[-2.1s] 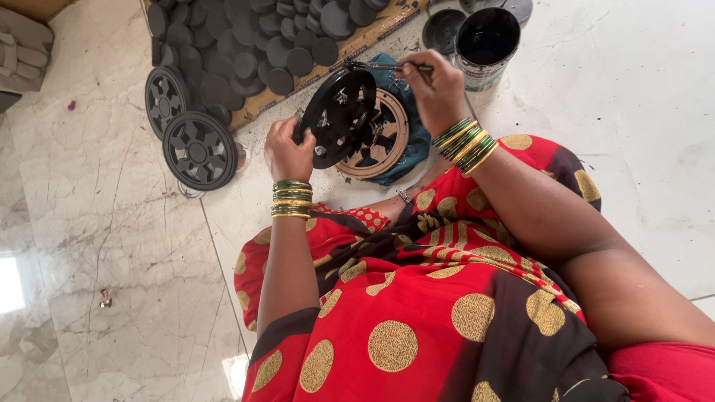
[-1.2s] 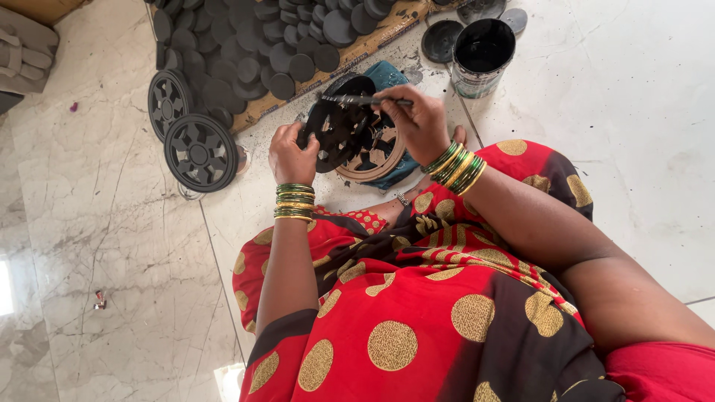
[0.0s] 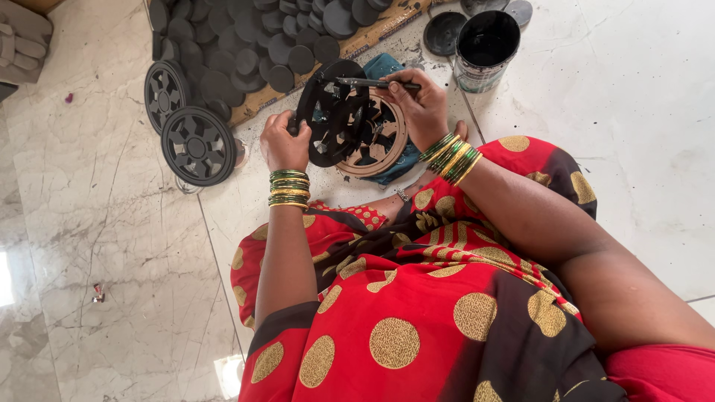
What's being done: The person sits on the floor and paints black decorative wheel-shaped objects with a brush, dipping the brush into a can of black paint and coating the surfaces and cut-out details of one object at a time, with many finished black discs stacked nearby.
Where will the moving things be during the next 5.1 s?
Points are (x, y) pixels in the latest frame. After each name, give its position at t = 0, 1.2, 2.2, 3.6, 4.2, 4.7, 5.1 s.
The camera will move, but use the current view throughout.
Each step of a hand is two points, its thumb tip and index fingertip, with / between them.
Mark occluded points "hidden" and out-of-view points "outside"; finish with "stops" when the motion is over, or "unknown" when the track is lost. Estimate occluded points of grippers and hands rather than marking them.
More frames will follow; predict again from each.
black cut-out wheel: (333, 113) (327, 111) (328, 111) (324, 113) (325, 117) (329, 122) (335, 130)
black paintbrush: (374, 84) (348, 146) (346, 149) (370, 127) (371, 98) (372, 82) (397, 76)
left hand: (305, 124)/(294, 114) (294, 119)/(286, 112) (297, 119)/(289, 112) (294, 122)/(283, 115) (295, 134)/(287, 126) (299, 145)/(291, 136) (304, 161)/(293, 149)
right hand: (396, 87)/(393, 82) (357, 152)/(355, 144) (358, 154)/(353, 147) (372, 129)/(372, 124) (384, 100)/(387, 94) (391, 87)/(389, 82) (420, 72)/(417, 67)

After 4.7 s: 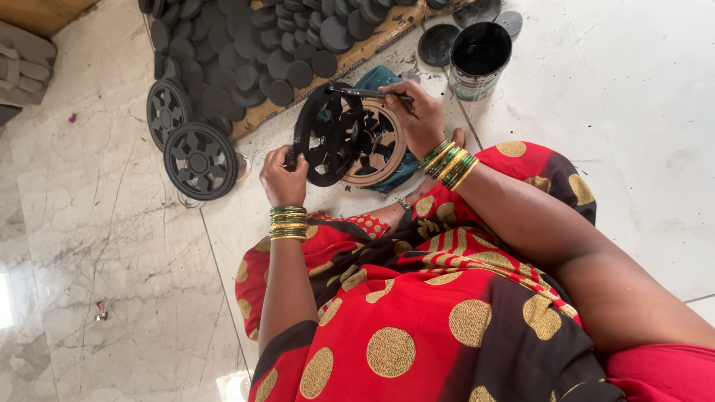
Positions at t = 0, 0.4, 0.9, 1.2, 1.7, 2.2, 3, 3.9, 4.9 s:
black cut-out wheel: (330, 134) (336, 141) (338, 128) (347, 117) (345, 110) (346, 111) (346, 96) stops
black paintbrush: (371, 94) (394, 87) (377, 90) (367, 94) (366, 80) (370, 79) (378, 115) (358, 129) (348, 162)
left hand: (301, 157)/(292, 148) (306, 173)/(295, 161) (313, 144)/(302, 135) (326, 120)/(315, 109) (330, 139)/(307, 114) (329, 153)/(319, 148) (325, 90)/(316, 91) (334, 90)/(323, 90) (335, 95)/(324, 95)
right hand: (389, 98)/(387, 93) (417, 82)/(414, 78) (401, 96)/(396, 89) (392, 105)/(389, 99) (394, 90)/(392, 87) (395, 90)/(394, 86) (403, 109)/(400, 108) (386, 154)/(375, 148) (374, 193)/(367, 181)

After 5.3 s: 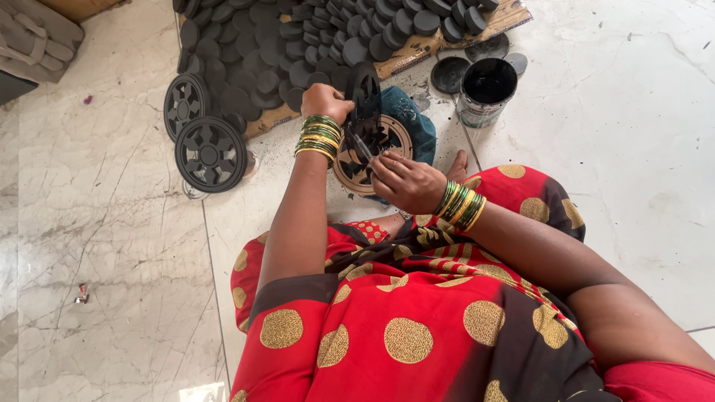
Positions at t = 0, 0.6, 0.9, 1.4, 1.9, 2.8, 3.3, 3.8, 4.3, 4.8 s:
black cut-out wheel: (362, 111) (361, 113) (358, 113) (359, 122) (358, 126) (346, 132) (335, 131) (333, 128) (323, 129) (320, 134)
black paintbrush: (366, 153) (369, 179) (361, 174) (388, 129) (371, 133) (397, 107) (409, 93) (498, 91) (497, 102) (501, 87)
left hand: (350, 105)/(341, 102) (347, 104)/(338, 102) (341, 109)/(333, 106) (339, 124)/(332, 122) (337, 144)/(327, 137) (316, 158)/(308, 151) (305, 156)/(298, 148) (305, 148)/(297, 141) stops
right hand: (380, 188)/(378, 177) (382, 217)/(378, 204) (379, 208)/(376, 198) (409, 131)/(406, 128) (401, 142)/(396, 137) (412, 110)/(410, 106) (428, 94)/(427, 93) (503, 82)/(506, 83) (523, 104)/(515, 100) (518, 104)/(515, 99)

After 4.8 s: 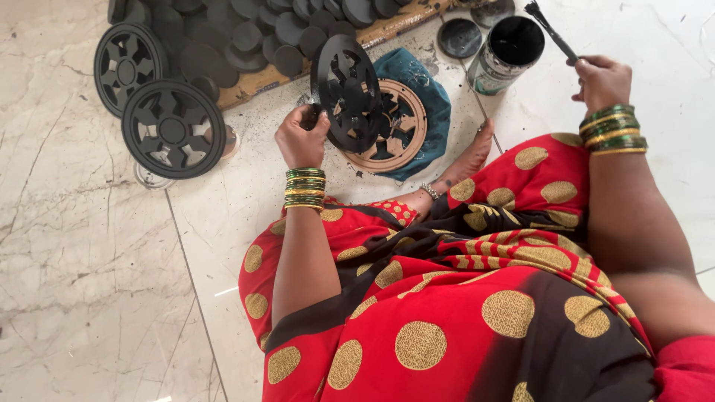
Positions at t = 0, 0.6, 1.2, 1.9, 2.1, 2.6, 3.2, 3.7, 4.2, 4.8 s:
black cut-out wheel: (347, 94) (383, 79) (404, 87) (402, 87) (401, 87) (406, 87) (411, 96) (402, 84) (398, 82) (396, 88)
black paintbrush: (557, 39) (486, 58) (479, 96) (460, 111) (449, 129) (448, 142) (452, 125) (461, 121) (452, 145) (447, 151)
left hand: (325, 114)/(316, 109) (378, 77)/(361, 75) (393, 46)/(379, 41) (387, 46)/(374, 44) (386, 43)/(374, 40) (389, 37)/(382, 36) (394, 22)/(390, 25) (385, 34)/(379, 30) (380, 42)/(372, 42) (372, 47)/(365, 46)
right hand: (578, 58)/(571, 53) (513, 77)/(507, 80) (506, 100)/(503, 91) (480, 131)/(475, 114) (476, 147)/(467, 133) (478, 159)/(464, 144) (482, 137)/(467, 127) (488, 137)/(476, 124) (472, 163)/(466, 152) (474, 175)/(464, 165)

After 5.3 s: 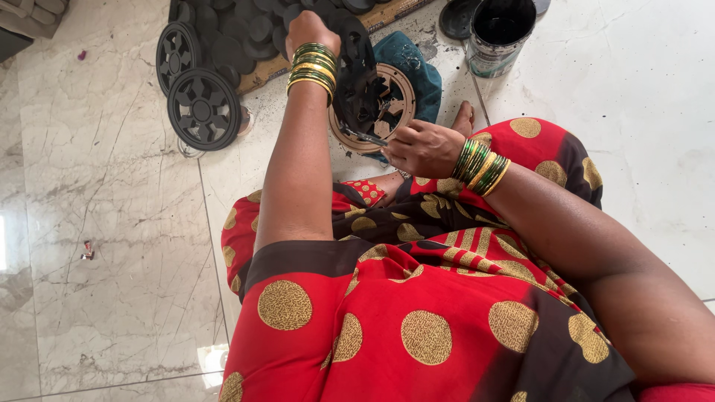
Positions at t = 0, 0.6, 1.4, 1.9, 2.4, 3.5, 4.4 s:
black cut-out wheel: (353, 74) (351, 78) (337, 93) (334, 110) (336, 112) (330, 112) (334, 107)
black paintbrush: (372, 140) (377, 141) (394, 130) (412, 109) (417, 104) (369, 111) (380, 108)
left hand: (326, 36)/(320, 41) (321, 39)/(314, 38) (297, 74)/(288, 86) (286, 113)/(287, 116) (289, 116)/(289, 118) (284, 118)/(287, 122) (291, 113)/(291, 113)
right hand: (402, 160)/(389, 150) (402, 158)/(401, 153) (418, 140)/(414, 130) (431, 114)/(424, 110) (432, 107)/(428, 101) (385, 117)/(383, 110) (398, 114)/(399, 109)

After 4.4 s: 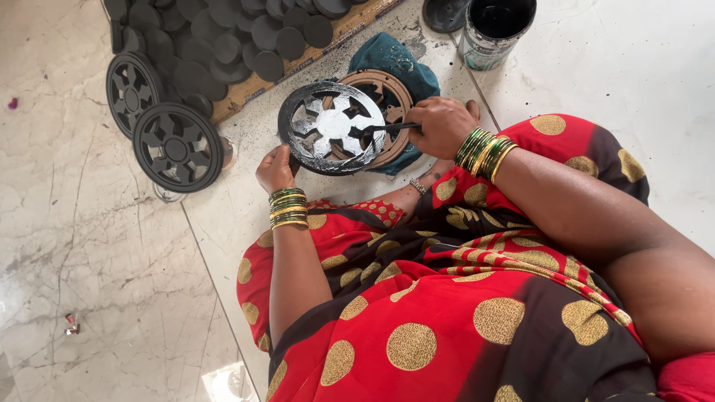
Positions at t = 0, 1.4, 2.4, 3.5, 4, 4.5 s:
black paintbrush: (392, 127) (401, 129) (373, 105) (373, 110) (375, 116) (371, 122)
left hand: (286, 143)/(285, 141) (280, 136)/(280, 135) (281, 131)/(279, 131) stops
right hand: (414, 131)/(412, 124) (425, 133)/(428, 128) (406, 114)/(390, 102) (408, 125)/(400, 111) (412, 118)/(402, 112) (390, 131)/(391, 124)

